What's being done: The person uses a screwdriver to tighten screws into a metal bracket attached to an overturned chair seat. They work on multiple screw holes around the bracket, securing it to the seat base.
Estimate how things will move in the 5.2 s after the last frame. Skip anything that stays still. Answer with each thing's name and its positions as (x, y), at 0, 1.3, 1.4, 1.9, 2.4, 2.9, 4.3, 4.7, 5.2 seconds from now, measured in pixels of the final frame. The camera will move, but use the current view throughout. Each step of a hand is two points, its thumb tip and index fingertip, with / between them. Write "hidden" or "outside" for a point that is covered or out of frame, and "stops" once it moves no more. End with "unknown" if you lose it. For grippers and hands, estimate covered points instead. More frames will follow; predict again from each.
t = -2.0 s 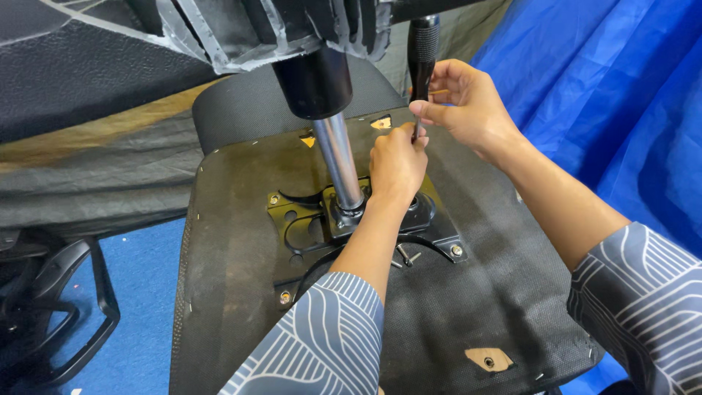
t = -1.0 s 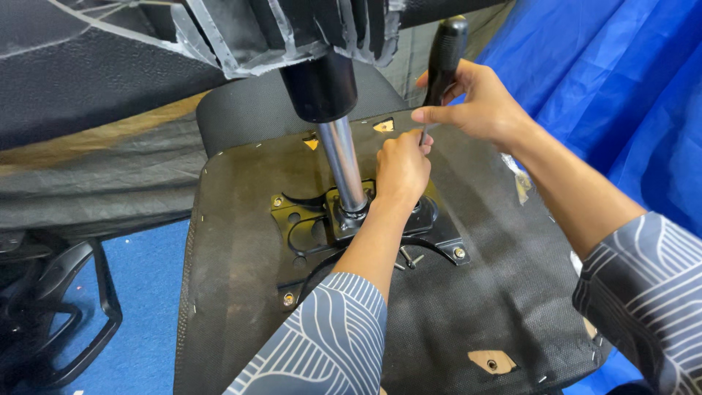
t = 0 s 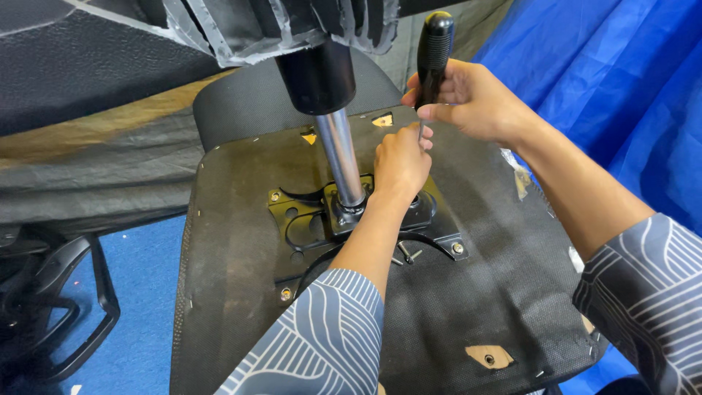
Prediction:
left hand: (417, 146)/(426, 135) (415, 149)/(422, 135) (418, 143)/(419, 136) (416, 149)/(425, 138) (426, 138)/(427, 138) (427, 136)/(421, 131) (421, 144)/(421, 130) (431, 137)/(421, 134) (418, 150)/(425, 134)
right hand: (421, 115)/(411, 88) (422, 112)/(421, 83) (419, 113)/(426, 88) (419, 111)/(415, 77) (421, 107)/(438, 62) (421, 101)/(432, 70) (411, 102)/(417, 75) (407, 110)/(428, 85) (419, 100)/(424, 68)

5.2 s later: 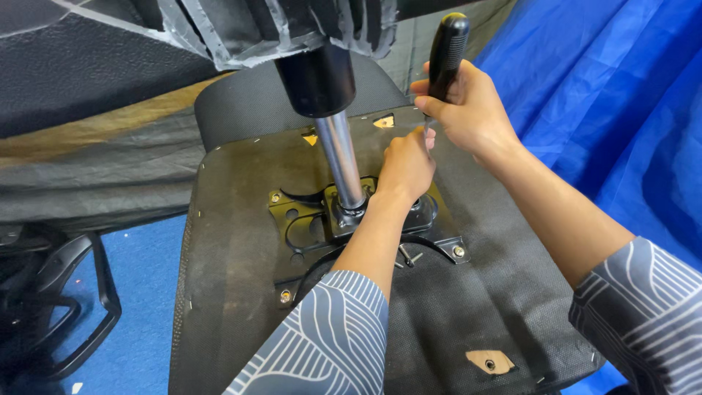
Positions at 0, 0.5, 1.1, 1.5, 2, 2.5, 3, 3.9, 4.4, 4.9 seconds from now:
black-handled screwdriver: (438, 88) (437, 86) (417, 89) (422, 90) (421, 85) (418, 84) (431, 86) (423, 86) (431, 86) (427, 89)
left hand: (422, 152)/(429, 136) (433, 143)/(429, 138) (421, 156)/(427, 140) (425, 139)/(422, 136) (419, 139)/(423, 133) (423, 134)/(422, 127) (431, 138)/(427, 133) (419, 137)/(424, 132) (431, 143)/(421, 135) (422, 142)/(422, 140)
right hand: (423, 102)/(428, 69) (420, 106)/(433, 84) (414, 109)/(414, 75) (411, 116)/(438, 94) (414, 108)/(429, 77) (420, 105)/(434, 58) (412, 105)/(437, 79) (420, 108)/(426, 74) (421, 109)/(438, 88) (424, 112)/(425, 77)

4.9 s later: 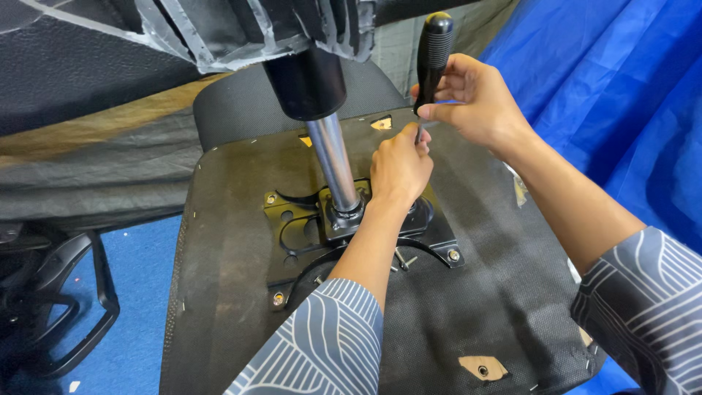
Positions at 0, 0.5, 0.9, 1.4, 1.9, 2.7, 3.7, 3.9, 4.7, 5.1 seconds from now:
black-handled screwdriver: (427, 90) (418, 89) (427, 88) (429, 90) (416, 95) (423, 94) (434, 95) (422, 91) (419, 103) (426, 98)
left hand: (422, 144)/(422, 142) (417, 144)/(422, 132) (429, 136)/(418, 132) (425, 139)/(426, 129) (413, 147)/(422, 134) (419, 152)/(429, 135) (429, 141)/(425, 142) (418, 144)/(423, 140) (421, 158)/(425, 135) (430, 141)/(424, 141)
right hand: (424, 113)/(425, 78) (424, 111)/(423, 73) (418, 111)/(427, 91) (420, 112)/(427, 94) (424, 114)/(421, 70) (419, 111)/(420, 78) (420, 115)/(425, 84) (421, 114)/(422, 79) (417, 121)/(406, 78) (411, 122)/(428, 99)

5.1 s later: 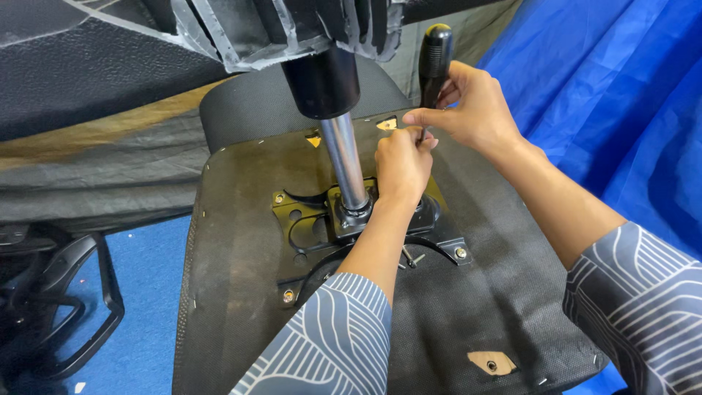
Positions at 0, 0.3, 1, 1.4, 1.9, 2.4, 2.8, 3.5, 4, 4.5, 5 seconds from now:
black-handled screwdriver: (429, 99) (429, 94) (434, 98) (437, 92) (430, 94) (432, 95) (434, 94) (444, 83) (436, 87) (439, 93) (431, 91)
left hand: (432, 141)/(426, 141) (420, 143)/(430, 135) (427, 138)/(433, 131) (437, 138)/(426, 133) (427, 139)/(431, 138) (418, 147)/(430, 139) (421, 151)/(434, 139) (449, 95)/(431, 59) (475, 14)/(455, 38) (480, 42)/(464, 41) (481, 19)/(447, 21)
right hand: (414, 122)/(431, 100) (427, 110)/(428, 68) (432, 114)/(441, 57) (430, 109)/(437, 75) (436, 107)/(430, 69) (428, 108)/(438, 72) (437, 108)/(415, 70) (436, 102)/(440, 65) (441, 105)/(436, 80) (434, 116)/(424, 89) (433, 107)/(438, 95)

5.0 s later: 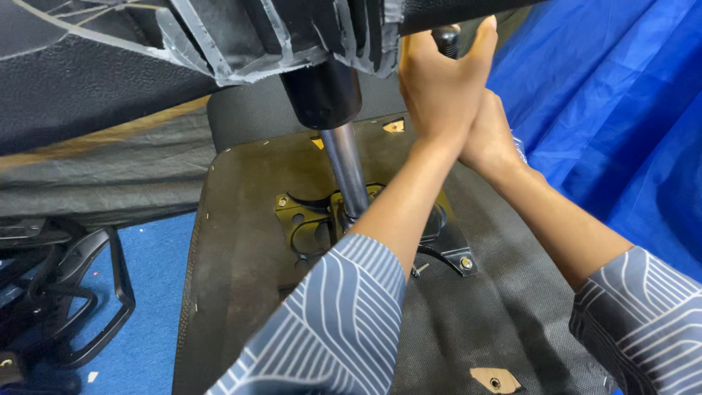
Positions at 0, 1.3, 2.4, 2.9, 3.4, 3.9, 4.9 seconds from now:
black-handled screwdriver: (439, 97) (431, 104) (440, 101) (438, 103) (450, 111) (446, 160) (498, 175)
left hand: (491, 23)/(456, 25) (465, 35)/(450, 57) (460, 48)/(459, 67) (453, 45)/(447, 61) (483, 31)/(482, 54) (425, 184)/(424, 144) (382, 265)/(379, 257)
right hand: (440, 113)/(446, 101) (432, 128)/(428, 110) (429, 128)/(438, 115) (431, 114)/(417, 93) (437, 131)/(439, 116) (448, 167)/(456, 153) (503, 164)/(494, 156)

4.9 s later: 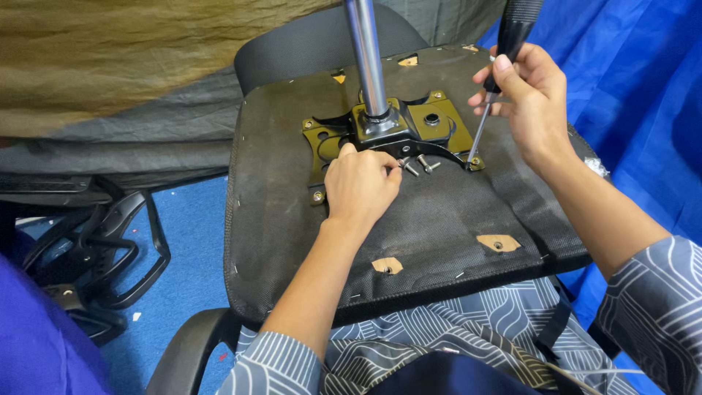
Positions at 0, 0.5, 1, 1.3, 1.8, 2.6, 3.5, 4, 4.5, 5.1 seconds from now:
black-handled screwdriver: (499, 71) (468, 92) (515, 79) (518, 87) (520, 63) (517, 83) (411, 149) (396, 148) (392, 148) (365, 153)
silver screw: hidden hidden hidden hidden (435, 165) (456, 159) (394, 258) stops
left hand: (396, 169)/(394, 164) (349, 190)/(354, 174) (395, 169)/(402, 164) (398, 173)/(398, 171) (445, 163)/(446, 155) (465, 168)/(460, 153) (398, 271)/(399, 249) (397, 267)/(391, 250) (399, 267)/(391, 250) (388, 268)/(392, 249)
right hand: (503, 58)/(495, 55) (436, 107)/(459, 110) (476, 79)/(491, 94) (480, 77)/(498, 94) (479, 58)/(505, 77) (508, 35)/(501, 64) (396, 89)/(419, 150) (377, 109)/(402, 166) (367, 138)/(395, 177) (367, 176)/(346, 159)

